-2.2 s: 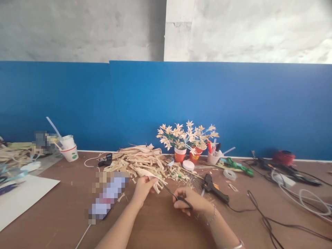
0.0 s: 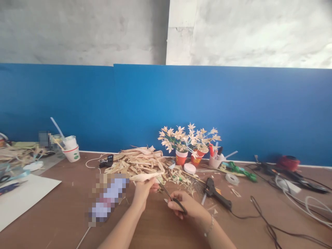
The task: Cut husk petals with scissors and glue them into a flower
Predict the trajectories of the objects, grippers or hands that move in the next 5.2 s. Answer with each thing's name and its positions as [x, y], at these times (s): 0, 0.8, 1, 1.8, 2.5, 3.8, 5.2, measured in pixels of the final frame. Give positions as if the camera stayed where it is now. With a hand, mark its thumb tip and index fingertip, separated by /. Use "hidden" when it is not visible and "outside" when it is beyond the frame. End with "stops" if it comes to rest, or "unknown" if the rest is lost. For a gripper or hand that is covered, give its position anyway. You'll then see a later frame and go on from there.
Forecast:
black-handled scissors: [171, 197] [171, 197] [171, 197] [171, 198] [170, 197] [170, 198] [173, 205]
pale corn husk piece: [146, 177] [146, 177] [147, 177] [147, 176] [146, 178] [147, 177] [153, 180]
left hand: [157, 178]/[156, 179] [159, 179]/[158, 180] [157, 180]/[156, 179] [156, 178]/[156, 178] [154, 179]/[156, 178] [155, 178]/[155, 178] [159, 186]/[159, 189]
right hand: [168, 204]/[171, 204] [167, 203]/[169, 207] [167, 203]/[169, 207] [168, 205]/[170, 208] [165, 202]/[168, 205] [165, 205]/[169, 206] [172, 216]/[175, 218]

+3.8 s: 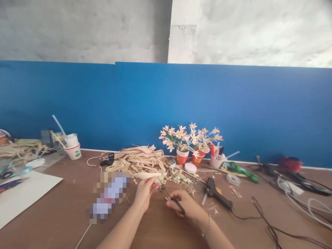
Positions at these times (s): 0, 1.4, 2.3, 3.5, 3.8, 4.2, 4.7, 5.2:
black-handled scissors: [171, 197] [174, 205] [173, 204] [174, 202] [174, 201] [174, 201] stops
left hand: [155, 177]/[156, 177] [160, 185]/[159, 188] [156, 182]/[158, 185] [156, 180]/[157, 182] stops
right hand: [165, 204]/[169, 205] [172, 215]/[175, 217] [172, 214]/[173, 215] [171, 214]/[174, 214] [171, 210]/[174, 212] [171, 209]/[174, 211] [170, 208]/[173, 210] [169, 207]/[172, 208]

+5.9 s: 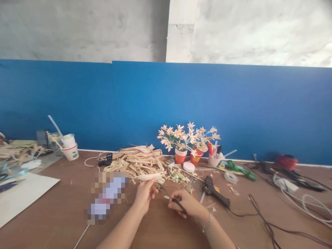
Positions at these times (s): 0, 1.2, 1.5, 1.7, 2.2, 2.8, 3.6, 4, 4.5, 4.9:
black-handled scissors: [172, 198] [176, 189] [175, 189] [176, 190] [178, 188] [179, 185] [163, 197] [163, 196] [164, 193] [166, 192]
pale corn husk piece: [148, 177] [155, 181] [153, 179] [155, 180] [155, 184] [160, 184] [150, 181] [149, 180] [150, 178] [151, 178]
left hand: [156, 178]/[156, 180] [163, 183]/[163, 186] [160, 181]/[161, 182] [164, 184]/[162, 184] [170, 190]/[168, 192] [162, 179]/[162, 183] [151, 176]/[153, 188] [150, 176]/[154, 186] [152, 176]/[151, 177] [153, 176]/[152, 176]
right hand: [167, 207]/[171, 206] [166, 192]/[171, 186] [167, 192]/[170, 186] [166, 192]/[170, 182] [169, 188]/[172, 181] [170, 185]/[172, 183] [156, 201]/[158, 202] [155, 196]/[158, 202] [156, 194]/[160, 200] [158, 193]/[162, 198]

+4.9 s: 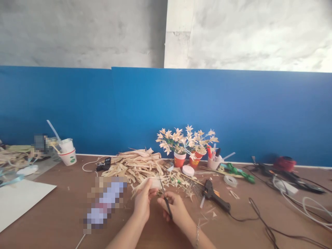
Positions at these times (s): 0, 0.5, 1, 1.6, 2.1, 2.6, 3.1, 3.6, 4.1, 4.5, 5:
black-handled scissors: [165, 197] [166, 196] [165, 201] [166, 201] [166, 201] [167, 200] [168, 201] [168, 202] [169, 204] [170, 205] [171, 207]
left hand: [152, 180]/[151, 180] [152, 179]/[152, 181] [151, 177]/[151, 179] [152, 177]/[151, 179] [152, 177]/[151, 179] [152, 176]/[152, 179] [153, 177]/[152, 181] [153, 178]/[153, 183] [154, 179]/[153, 184] [155, 180]/[155, 186] [156, 181]/[155, 187]
right hand: [157, 199]/[161, 204] [158, 198]/[162, 201] [157, 206]/[160, 207] [157, 205]/[161, 207] [157, 204]/[162, 207] [159, 206]/[164, 208] [161, 209]/[165, 211] [161, 209]/[166, 211] [162, 211]/[168, 213] [166, 214]/[170, 216] [168, 216]/[171, 218]

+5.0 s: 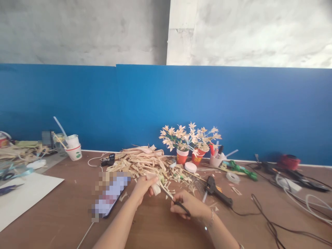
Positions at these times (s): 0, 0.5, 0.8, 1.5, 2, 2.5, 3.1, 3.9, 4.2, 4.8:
left hand: [159, 177]/[158, 183] [155, 173]/[154, 180] [156, 173]/[155, 181] [159, 176]/[158, 182] [159, 176]/[158, 181] [158, 175]/[157, 180] [156, 172]/[156, 177] stops
right hand: [171, 210]/[174, 211] [169, 209]/[173, 212] [169, 209]/[172, 212] [169, 212]/[172, 214] [171, 210]/[173, 214] [171, 209]/[174, 214] [169, 205]/[172, 208] [168, 204]/[170, 206] [169, 205]/[171, 206] [166, 205]/[170, 207]

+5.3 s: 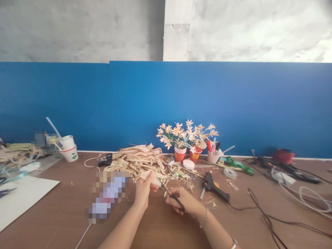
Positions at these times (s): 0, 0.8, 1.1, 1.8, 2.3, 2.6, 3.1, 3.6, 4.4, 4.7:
black-handled scissors: [171, 195] [172, 198] [173, 199] [172, 201] [172, 202] [172, 202] [172, 202] [172, 200] [170, 198] [169, 197]
left hand: [154, 171]/[155, 175] [157, 172]/[156, 179] [157, 174]/[157, 182] [154, 172]/[154, 179] [156, 173]/[156, 182] [157, 174]/[156, 183] [157, 174]/[156, 183] [155, 172]/[155, 175] [151, 171]/[152, 172] [152, 172]/[152, 173]
right hand: [164, 201]/[169, 204] [168, 206]/[171, 207] [171, 207]/[172, 210] [170, 210]/[171, 212] [170, 210]/[170, 212] [170, 210]/[170, 212] [170, 210]/[171, 212] [169, 207]/[172, 211] [165, 204]/[168, 206] [164, 204]/[166, 206]

